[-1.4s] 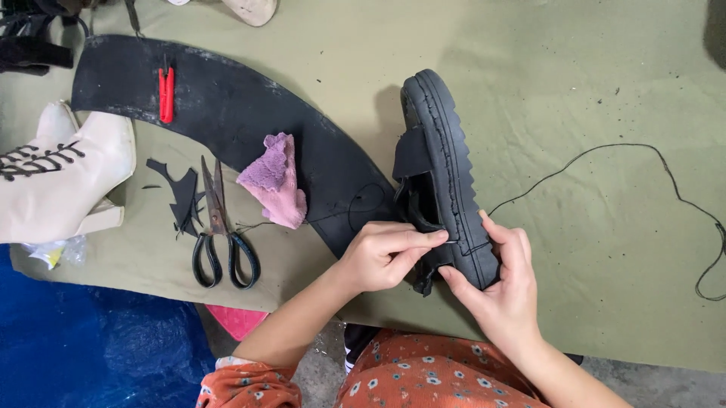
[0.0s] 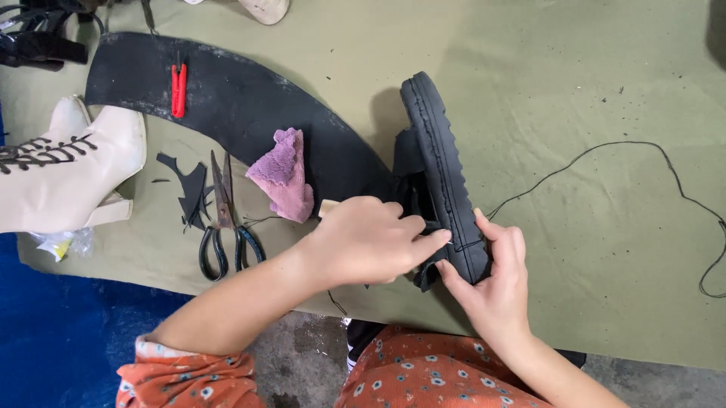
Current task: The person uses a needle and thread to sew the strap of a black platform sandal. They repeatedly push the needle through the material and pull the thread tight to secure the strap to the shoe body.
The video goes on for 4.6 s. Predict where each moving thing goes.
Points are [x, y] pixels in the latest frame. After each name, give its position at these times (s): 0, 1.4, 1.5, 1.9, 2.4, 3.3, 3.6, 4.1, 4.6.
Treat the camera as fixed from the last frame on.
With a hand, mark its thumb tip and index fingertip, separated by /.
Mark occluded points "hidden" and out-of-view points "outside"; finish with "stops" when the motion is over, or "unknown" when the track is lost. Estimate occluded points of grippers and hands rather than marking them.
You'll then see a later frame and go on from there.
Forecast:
black platform sandal: [440, 181] [453, 178] [451, 178] [455, 176] [467, 173] [437, 178] [446, 183] [439, 195] [473, 197]
wooden-handled sewing awl: [391, 228] [409, 232] [412, 233] [419, 240] [416, 227] [395, 231] [398, 231] [398, 235] [410, 256]
long black thread: [624, 142] [624, 142] [624, 142] [631, 141] [638, 141] [624, 219] [630, 215] [648, 210] [648, 210]
left hand: [399, 247]/[432, 235] [439, 226]/[440, 205] [439, 227]/[442, 202] [445, 238]/[440, 213] [444, 229]/[439, 205] [419, 226]/[421, 204] [424, 233]/[425, 212] [424, 238]/[425, 216] [447, 291]/[435, 229]
right hand: [444, 264]/[477, 215] [483, 246]/[502, 213] [484, 247]/[494, 224] [499, 241]/[505, 245] [513, 241]/[509, 255] [482, 294]/[482, 299] [524, 262]/[521, 256] [440, 238]/[464, 190] [504, 224]/[500, 189]

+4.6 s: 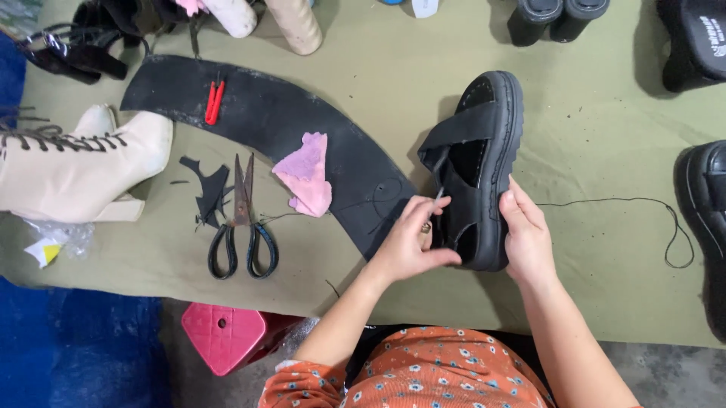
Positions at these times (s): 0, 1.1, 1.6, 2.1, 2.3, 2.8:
black platform sandal: [479, 170] [460, 163] [461, 158] [454, 162] [460, 154] [494, 157]
wooden-handled sewing awl: [427, 226] [421, 213] [421, 206] [410, 213] [401, 205] [507, 141]
left hand: [459, 255]/[448, 200] [435, 215]/[441, 192] [439, 204]/[441, 189] [421, 212]/[423, 188] [413, 203]/[417, 181] [513, 168]/[515, 143]
right hand: [505, 188]/[499, 166] [457, 231]/[487, 178] [458, 228]/[485, 174] [451, 229]/[481, 175] [456, 232]/[484, 177] [525, 216]/[524, 172]

